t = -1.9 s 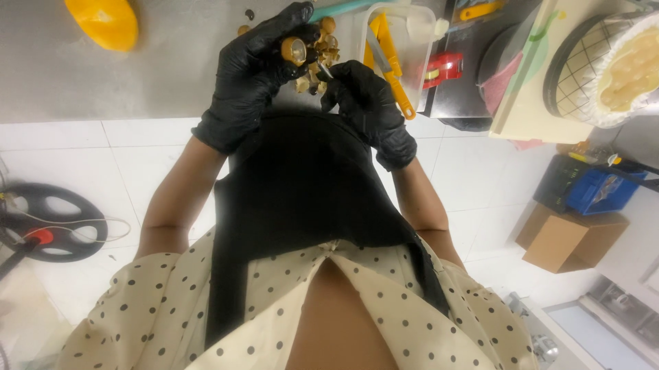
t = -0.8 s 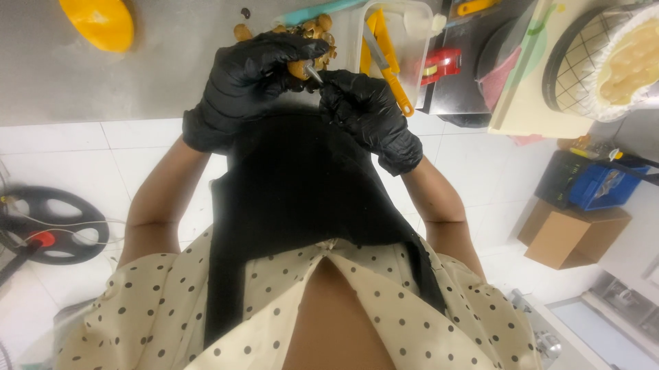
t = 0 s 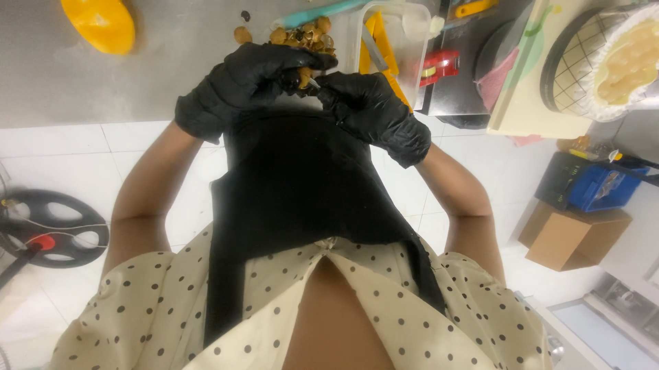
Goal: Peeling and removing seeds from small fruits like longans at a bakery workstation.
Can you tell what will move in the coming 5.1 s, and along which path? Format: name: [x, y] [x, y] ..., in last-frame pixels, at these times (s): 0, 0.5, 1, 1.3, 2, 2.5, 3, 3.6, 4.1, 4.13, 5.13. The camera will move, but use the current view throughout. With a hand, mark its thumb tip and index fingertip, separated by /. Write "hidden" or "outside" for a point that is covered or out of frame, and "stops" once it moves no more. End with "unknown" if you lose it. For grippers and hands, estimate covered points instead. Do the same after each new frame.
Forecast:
small metal pitting tool with wooden handle: [314, 83] [313, 69] [311, 90] hidden hidden hidden [310, 78] hidden hidden hidden [316, 59]
longan fruit: [304, 77] [301, 58] [296, 88] [290, 78] [292, 71] [293, 55] [301, 67] [303, 55] [302, 64] [301, 65] [254, 56]
left hand: [298, 92]/[311, 63] [301, 65]/[312, 44] [298, 97]/[297, 73] [294, 92]/[295, 64] [298, 83]/[297, 53] [295, 61]/[297, 36] [302, 75]/[307, 49] [296, 59]/[299, 33] [308, 73]/[308, 53] [307, 75]/[308, 58] [258, 63]/[258, 37]
right hand: [330, 110]/[321, 84] [330, 99]/[319, 73] [317, 101]/[317, 91] [316, 95]/[306, 80] [315, 98]/[306, 86] [310, 95]/[306, 67] [324, 95]/[321, 77] [315, 92]/[313, 48] [325, 94]/[319, 80] [325, 94]/[317, 78] [324, 76]/[318, 46]

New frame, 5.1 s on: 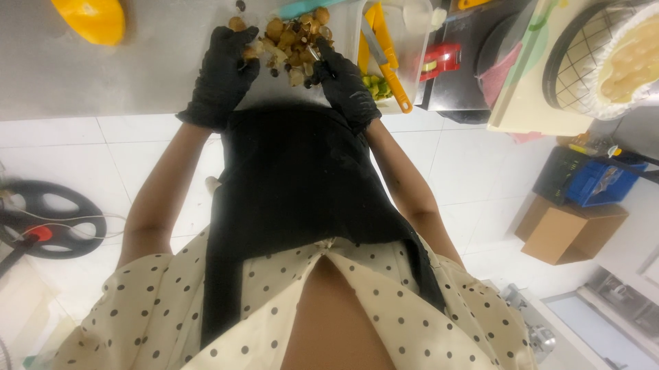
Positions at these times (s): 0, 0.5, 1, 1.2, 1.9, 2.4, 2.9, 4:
small metal pitting tool with wooden handle: [314, 53] [329, 66] [325, 66] [326, 53] [357, 49] [345, 25] [360, 44] [321, 53]
longan fruit: [250, 51] [259, 43] [268, 34] stops
longan fruit: hidden hidden hidden outside [352, 27] [324, 35] [316, 29] [303, 29]
left hand: [254, 59]/[255, 32] outside/[281, 0] unknown
right hand: [323, 72]/[316, 40] [335, 79]/[329, 56] [326, 78]/[326, 52] [330, 73]/[327, 46] [366, 73]/[360, 59] [356, 53]/[355, 30] [349, 70]/[350, 33] [340, 78]/[328, 58]

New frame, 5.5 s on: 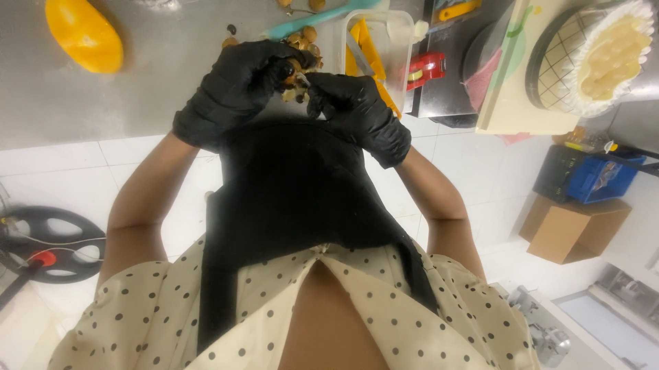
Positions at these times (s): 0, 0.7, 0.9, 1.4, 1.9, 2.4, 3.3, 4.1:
small metal pitting tool with wooden handle: [304, 79] [307, 80] [306, 78] [309, 99] hidden hidden [298, 86] hidden
longan fruit: [292, 70] [295, 71] [297, 69] [294, 94] [286, 89] [285, 76] [282, 80] [287, 77]
left hand: [286, 71]/[300, 54] [290, 73]/[312, 58] [288, 72]/[314, 56] [294, 102]/[312, 78] [290, 97]/[293, 70] [280, 80]/[284, 69] [279, 81]/[284, 76] [274, 83]/[278, 73]
right hand: [318, 114]/[306, 74] [321, 106]/[313, 83] [318, 108]/[310, 87] [318, 109]/[318, 95] [315, 108]/[301, 88] [313, 106]/[300, 73] [315, 111]/[299, 86] [300, 108]/[300, 67]

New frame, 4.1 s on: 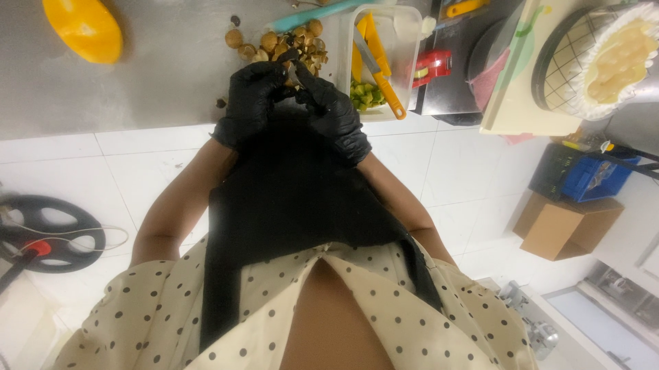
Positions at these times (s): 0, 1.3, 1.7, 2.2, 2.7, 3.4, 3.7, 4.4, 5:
small metal pitting tool with wooden handle: hidden [328, 43] [311, 7] [318, 12] stops
longan fruit: [290, 73] [267, 54] [275, 48] [280, 56] [286, 63] [282, 75] [275, 52] [428, 94] [622, 92]
left hand: [277, 79]/[282, 69] [273, 62]/[279, 39] [275, 61]/[271, 25] [290, 68]/[277, 33] [292, 69]/[286, 29] [276, 75]/[278, 59] [273, 60]/[280, 32] [329, 84]/[354, 59] [399, 72]/[419, 51]
right hand: [304, 105]/[305, 64] [330, 66]/[327, 31] [309, 41]/[303, 12] [300, 76]/[300, 59] [310, 65]/[312, 50] [303, 79]/[308, 67] [307, 67]/[306, 42] [437, 106]/[445, 81] [606, 83]/[631, 63]

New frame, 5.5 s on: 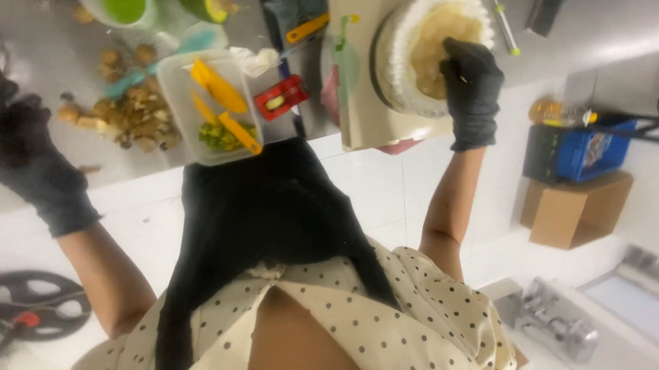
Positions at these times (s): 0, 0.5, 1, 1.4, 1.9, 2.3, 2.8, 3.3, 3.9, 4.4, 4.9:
longan fruit: [69, 113] [82, 107] [103, 133] [124, 142] [132, 145] [152, 138] [163, 135] [150, 137] [126, 126] [120, 121] [185, 124]
left hand: [40, 113]/[28, 100] [93, 110]/[75, 97] [127, 140]/[77, 113] [129, 156]/[105, 131] [128, 156]/[103, 127] [144, 148]/[132, 129] [147, 145]/[135, 128] [144, 145]/[129, 128] [130, 127]/[135, 102] [116, 123]/[127, 95] [183, 127]/[173, 108]
right hand: [445, 61]/[448, 41] [460, 76]/[465, 55] [188, 137]/[169, 110] [166, 142]/[151, 127] [176, 121]/[162, 105] [184, 130]/[173, 115] [184, 121]/[177, 111] [176, 117]/[169, 109] [177, 101]/[164, 86] [165, 112]/[153, 100] [202, 131]/[191, 104]

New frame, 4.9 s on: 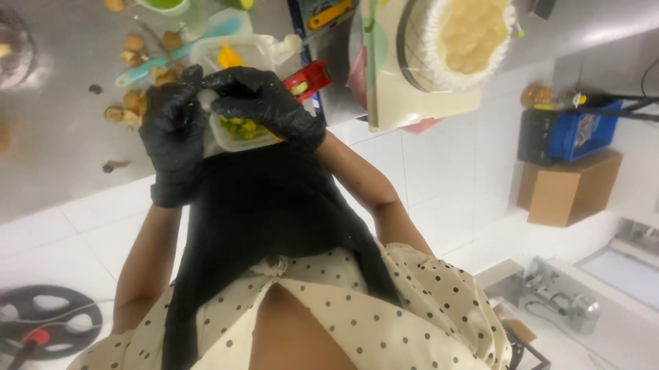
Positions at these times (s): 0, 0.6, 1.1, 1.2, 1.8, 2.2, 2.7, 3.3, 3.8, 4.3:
longan fruit: [114, 114] [114, 114] [114, 114] [114, 114] [125, 91] [173, 99] [187, 108] [201, 109] [181, 104] [170, 89]
longan fruit: [208, 100] [496, 52] [497, 33] hidden hidden hidden hidden hidden hidden hidden
left hand: [203, 104]/[196, 83] [260, 78]/[257, 57] [137, 85]/[118, 57] [88, 102]/[75, 80] [128, 91]/[117, 79] [181, 107]/[135, 70] [178, 108]/[147, 74] [181, 117]/[179, 105] [171, 107]/[158, 89] [172, 93]/[155, 71]
right hand: [222, 109]/[210, 82] [485, 55]/[496, 36] [489, 35]/[498, 22] [492, 35]/[499, 22] [348, 82]/[339, 66] [200, 108]/[179, 85] [213, 101]/[201, 88] [217, 106]/[206, 88] [212, 93]/[205, 80] [212, 93]/[193, 65]

